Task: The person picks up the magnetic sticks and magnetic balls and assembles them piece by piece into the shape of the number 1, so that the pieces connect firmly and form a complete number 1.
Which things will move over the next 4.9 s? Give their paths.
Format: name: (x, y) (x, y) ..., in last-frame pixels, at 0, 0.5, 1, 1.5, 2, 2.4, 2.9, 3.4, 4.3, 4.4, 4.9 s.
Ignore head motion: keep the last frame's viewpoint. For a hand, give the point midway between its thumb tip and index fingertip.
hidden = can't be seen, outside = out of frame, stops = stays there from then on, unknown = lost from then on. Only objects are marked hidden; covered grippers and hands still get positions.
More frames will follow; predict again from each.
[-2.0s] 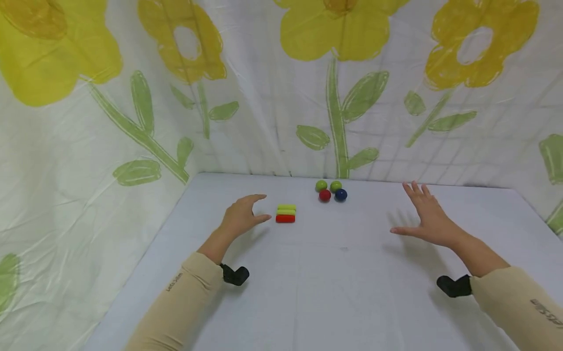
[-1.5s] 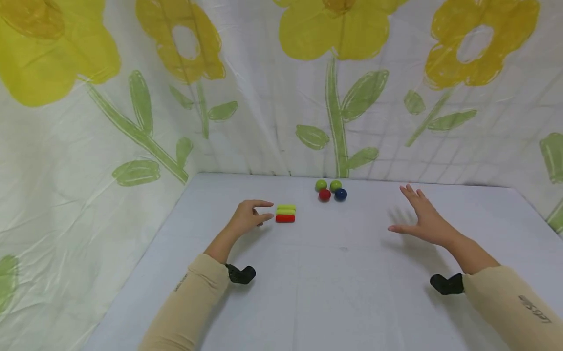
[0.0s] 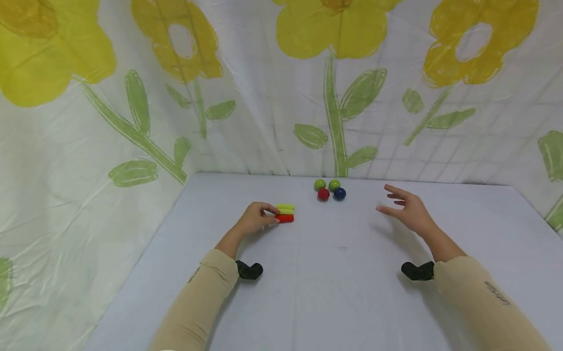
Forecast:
red magnetic stick: (284, 218) (285, 219) (286, 220) (287, 223) (290, 220) (296, 220) (310, 224) (319, 230) (327, 238) stops
left hand: (275, 217) (279, 220) (280, 221) (282, 225) (286, 224) (293, 224) (307, 225) (316, 231) (325, 238) stops
right hand: (379, 197) (374, 195) (372, 194) (367, 193) (367, 192) (365, 192) (357, 190) (349, 189) (341, 189) stops

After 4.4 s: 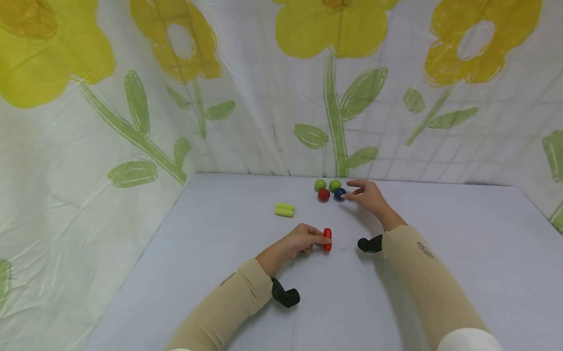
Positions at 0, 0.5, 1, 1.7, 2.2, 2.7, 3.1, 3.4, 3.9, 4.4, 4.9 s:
blue magnetic ball: (340, 194) (340, 194) (340, 195) (340, 194) (340, 194) (340, 196) (336, 198) (334, 199) (331, 205) (330, 214) (328, 219)
right hand: (341, 190) (340, 191) (338, 192) (337, 193) (337, 193) (338, 195) (333, 197) (331, 199) (329, 205) (327, 215) (325, 220)

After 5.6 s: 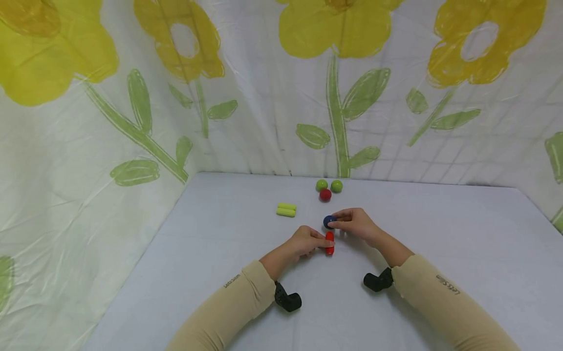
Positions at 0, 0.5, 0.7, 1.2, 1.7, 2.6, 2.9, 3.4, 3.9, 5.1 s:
left hand: (328, 244) (328, 245) (327, 245) (327, 245) (327, 245) (320, 232) (313, 210) (315, 195) (321, 192) (325, 194)

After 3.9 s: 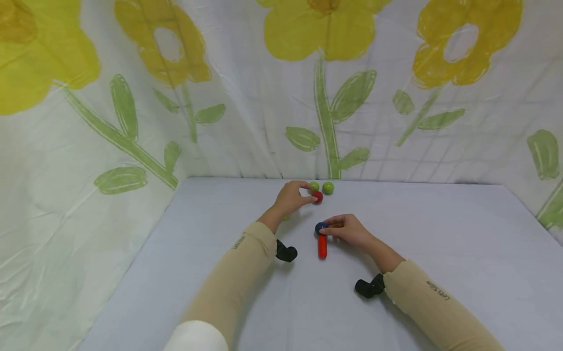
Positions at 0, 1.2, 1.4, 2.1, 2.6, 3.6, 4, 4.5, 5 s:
red magnetic ball: (317, 197) (318, 196) (318, 197) (317, 199) (315, 196) (315, 241) (316, 249) (320, 261) (321, 263)
left hand: (312, 194) (316, 196) (316, 197) (316, 198) (314, 195) (310, 239) (312, 247) (316, 258) (318, 260)

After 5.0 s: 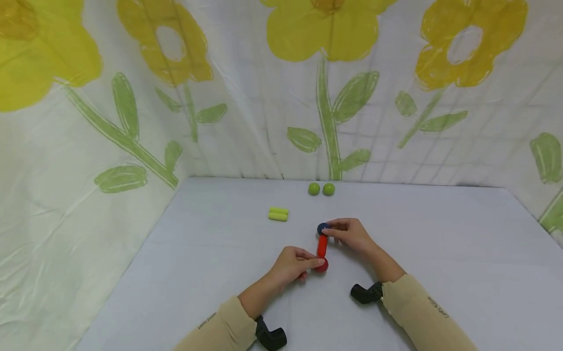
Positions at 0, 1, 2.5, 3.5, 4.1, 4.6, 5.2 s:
left hand: (318, 262) (320, 262) (321, 264) (320, 264) (313, 253) (278, 217) (274, 217)
right hand: (321, 229) (320, 231) (325, 229) (326, 247) (324, 262) stops

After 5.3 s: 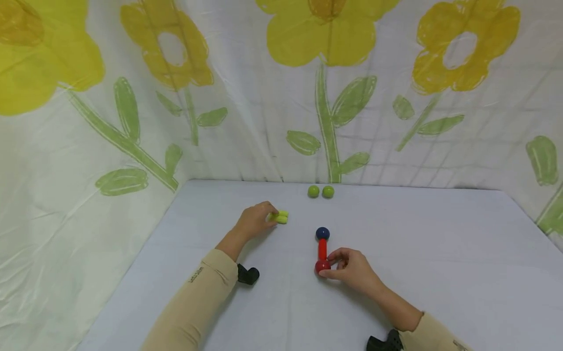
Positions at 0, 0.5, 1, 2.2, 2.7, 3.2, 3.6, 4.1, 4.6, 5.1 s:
red magnetic stick: (322, 250) (322, 250) (322, 250) (322, 250) (320, 246) (320, 241) (319, 239) (319, 237) stops
blue magnetic ball: (322, 234) (322, 234) (322, 234) (322, 234) (320, 230) (320, 226) (319, 223) stops
red magnetic ball: (322, 267) (322, 267) (322, 266) (321, 267) (320, 262) (319, 258) (318, 254) (317, 252) stops
yellow-green magnetic stick: (278, 219) (278, 219) (279, 221) (284, 227) (294, 248) (302, 262) (309, 267) (310, 270) (311, 271) (314, 267)
left hand: (274, 220) (275, 221) (275, 222) (281, 229) (291, 246) (299, 261) (305, 265) (307, 269) (309, 270) (311, 266)
right hand: (321, 268) (320, 268) (320, 269) (320, 268) (318, 263) (317, 259) (316, 255) (316, 252) stops

